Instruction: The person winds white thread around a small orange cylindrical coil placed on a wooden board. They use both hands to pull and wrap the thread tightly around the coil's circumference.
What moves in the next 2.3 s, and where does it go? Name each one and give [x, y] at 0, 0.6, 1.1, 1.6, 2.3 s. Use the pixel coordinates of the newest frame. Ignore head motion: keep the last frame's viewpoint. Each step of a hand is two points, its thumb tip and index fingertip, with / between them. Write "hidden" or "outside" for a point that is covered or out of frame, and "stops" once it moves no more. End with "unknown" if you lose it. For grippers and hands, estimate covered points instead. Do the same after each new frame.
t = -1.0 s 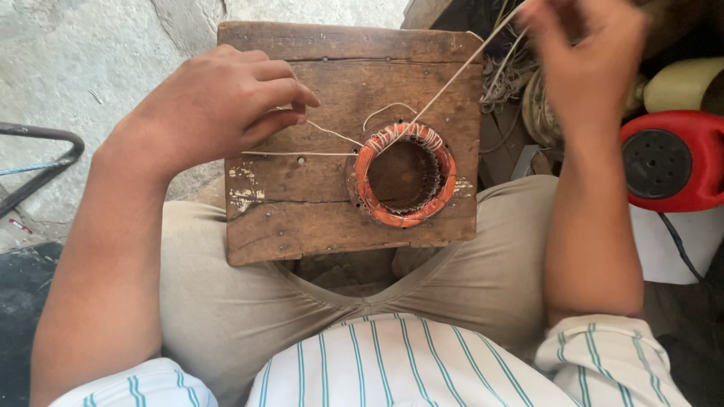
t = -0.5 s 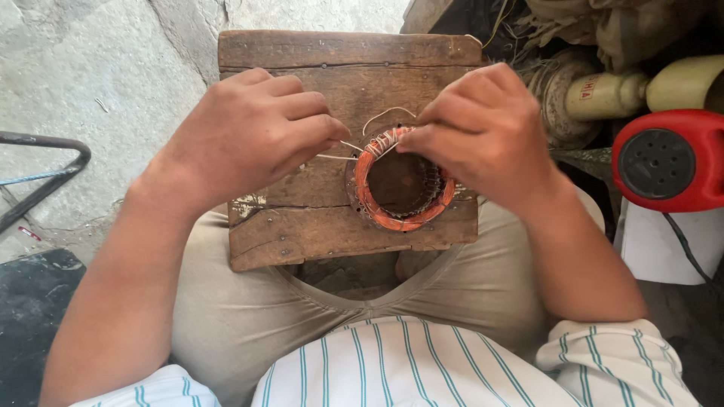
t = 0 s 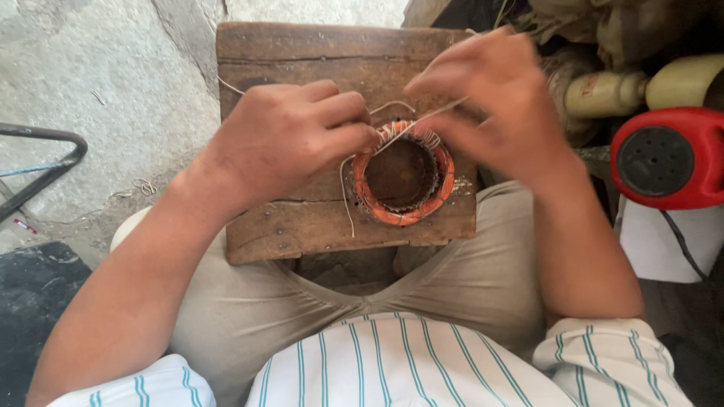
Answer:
white coil binding thread: [238, 90] [236, 88] [236, 88] [235, 88] [255, 98]
right hand: [441, 124]/[449, 89] [457, 70]/[467, 49] [492, 34]/[493, 27] unknown

